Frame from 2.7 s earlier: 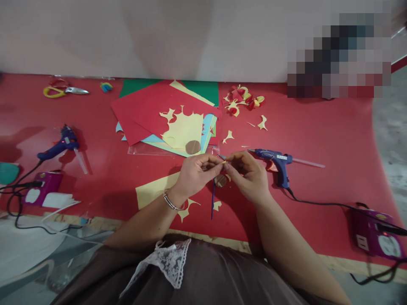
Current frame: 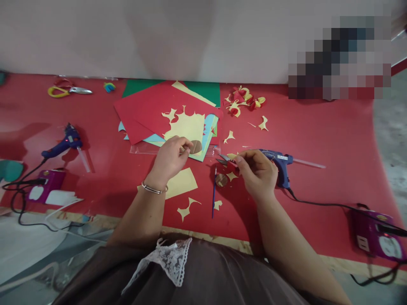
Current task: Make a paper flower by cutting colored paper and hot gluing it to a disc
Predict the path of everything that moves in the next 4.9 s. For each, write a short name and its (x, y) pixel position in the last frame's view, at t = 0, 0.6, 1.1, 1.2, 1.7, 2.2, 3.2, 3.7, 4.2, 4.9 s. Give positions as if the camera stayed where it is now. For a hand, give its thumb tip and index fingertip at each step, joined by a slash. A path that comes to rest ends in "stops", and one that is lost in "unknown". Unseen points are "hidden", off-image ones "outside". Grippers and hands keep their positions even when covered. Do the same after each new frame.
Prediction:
small yellow paper petal: (232, 157) (233, 155) (233, 156) (234, 155) (239, 153) (242, 152) (230, 158) (225, 161) (222, 162) (220, 163)
brown cardboard disc: (195, 147) (196, 147) (200, 170) (200, 169) (200, 169) hidden hidden hidden hidden hidden
left hand: (187, 150)/(192, 149) (195, 147)/(192, 144) (199, 159)/(198, 163) (196, 152)/(197, 154) (192, 142)/(195, 141) (223, 167)/(227, 170) (222, 164)/(219, 163) (222, 158)/(216, 155) (221, 160)/(218, 162) (219, 165)/(217, 158)
right hand: (237, 158)/(238, 162) (239, 157)/(240, 162) (238, 157)/(240, 163) (240, 157)/(241, 162) (245, 155)/(245, 159) (247, 154)/(247, 157) (234, 160)/(235, 165) (231, 163)/(232, 168) (228, 164)/(228, 166) (222, 166)/(224, 165)

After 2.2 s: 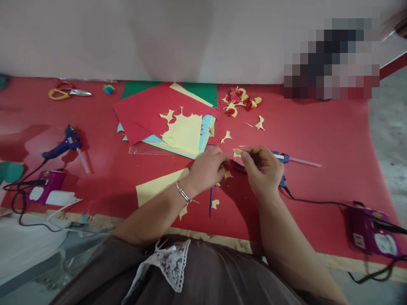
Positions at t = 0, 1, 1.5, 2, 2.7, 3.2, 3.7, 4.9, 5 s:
small yellow paper petal: (238, 152) (226, 158) (221, 160) (218, 161) (217, 162) (217, 162) (219, 161) (216, 161) (214, 161)
left hand: (220, 167)/(224, 169) (218, 164)/(216, 162) (218, 157)/(213, 155) (217, 159)/(214, 161) (215, 164)/(214, 158) (220, 164)/(215, 156) (225, 163)/(216, 164) (220, 160)/(213, 164) (218, 158)/(210, 163)
right hand: (243, 153)/(243, 157) (230, 159)/(231, 164) (227, 162)/(228, 167) (224, 163)/(224, 166) (219, 165)/(220, 165) (218, 163)/(224, 169) (221, 161)/(228, 169) (231, 155)/(233, 162) (239, 154)/(240, 159)

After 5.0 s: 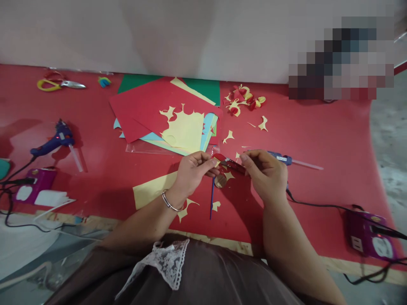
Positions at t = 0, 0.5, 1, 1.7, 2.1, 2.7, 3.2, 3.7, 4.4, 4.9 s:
small yellow paper petal: (216, 162) (209, 157) (206, 156) (217, 162) stops
small red paper petal: (219, 158) (212, 152) (208, 150) (220, 157) stops
blue hot glue gun: (276, 158) (273, 160) (270, 160) (254, 159) stops
left hand: (221, 160)/(212, 165) (212, 155)/(205, 162) (209, 153)/(202, 161) (220, 160)/(213, 166) stops
right hand: (242, 155)/(243, 161) (267, 168)/(279, 169) (267, 169)/(283, 169) (252, 171)/(265, 171) (252, 170)/(265, 172) (253, 171)/(264, 174) (255, 170)/(264, 175) stops

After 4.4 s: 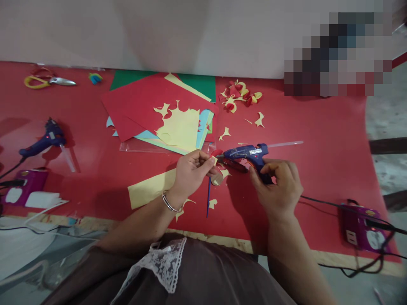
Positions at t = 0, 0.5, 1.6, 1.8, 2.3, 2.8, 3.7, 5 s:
small yellow paper petal: (214, 159) (214, 158) (214, 157) (215, 156) (220, 162) (224, 172) hidden hidden
small red paper petal: (218, 154) (217, 153) (217, 151) (218, 151) (222, 157) (228, 170) (227, 168) (231, 169)
blue hot glue gun: (250, 156) (250, 156) (252, 155) (252, 155) (269, 152) stops
left hand: (220, 158)/(210, 164) (218, 158)/(211, 165) (219, 155)/(210, 162) (220, 155)/(211, 161) (222, 160)/(215, 166) (230, 172)/(220, 175) (230, 166)/(224, 174) (232, 170)/(227, 173)
right hand: (252, 167)/(261, 174) (253, 167)/(261, 175) (253, 167)/(262, 174) (253, 167)/(262, 174) (265, 163)/(278, 169) (237, 172)/(239, 170) (229, 175)/(228, 176) (231, 175)/(233, 176)

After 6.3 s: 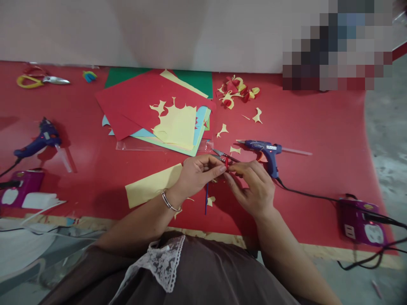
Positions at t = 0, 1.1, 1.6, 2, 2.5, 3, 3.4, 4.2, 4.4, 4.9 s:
small red paper petal: (227, 165) (227, 166) (228, 169) (229, 172) (227, 170) (227, 169) (227, 169) (229, 169) (223, 174) (220, 168)
left hand: (230, 169)/(222, 171) (230, 169)/(222, 174) (230, 175)/(223, 177) (229, 177)/(222, 176) (232, 176)/(227, 166) (228, 171)/(222, 150) (227, 174)/(223, 147) (222, 176)/(227, 173) (216, 170)/(221, 173) (211, 166)/(216, 168)
right hand: (226, 173)/(227, 172) (228, 173)/(228, 176) (231, 172)/(231, 177) (234, 172)/(233, 178) (231, 174)/(232, 179) (228, 175)/(229, 179) (231, 173)/(230, 178) (235, 169)/(235, 175) (240, 166)/(240, 171) (257, 160)/(272, 157)

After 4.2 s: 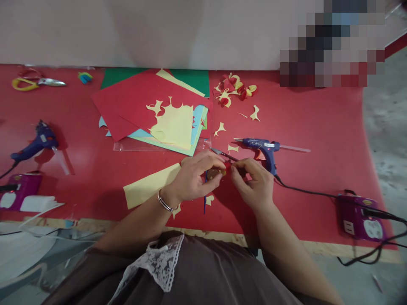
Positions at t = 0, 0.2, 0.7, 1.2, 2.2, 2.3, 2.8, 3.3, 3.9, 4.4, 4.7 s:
small red paper petal: (227, 168) (221, 172) (218, 167) (213, 169) (213, 168) (213, 168) (213, 167) (213, 167) (213, 167) (215, 169) (215, 164)
blue hot glue gun: (263, 147) (263, 147) (263, 148) (254, 149) (246, 153) (247, 153) (246, 153) (246, 152) (247, 152) (250, 150) (264, 145)
left hand: (220, 175)/(224, 172) (213, 169)/(219, 172) (209, 164)/(213, 167) (204, 165)/(209, 167) (203, 167)/(207, 167) (203, 166)/(207, 168) (203, 166)/(207, 167) (203, 166)/(207, 167) (203, 166)/(208, 167) (206, 167)/(208, 167) (208, 164)/(206, 163)
right hand: (233, 167)/(233, 174) (238, 164)/(238, 170) (256, 158)/(270, 155) (253, 161)/(265, 158) (250, 164)/(257, 163) (250, 163)/(257, 164) (251, 163)/(257, 166) (252, 163)/(258, 167) (252, 163)/(258, 167) (254, 162)/(262, 164) (264, 157)/(276, 160)

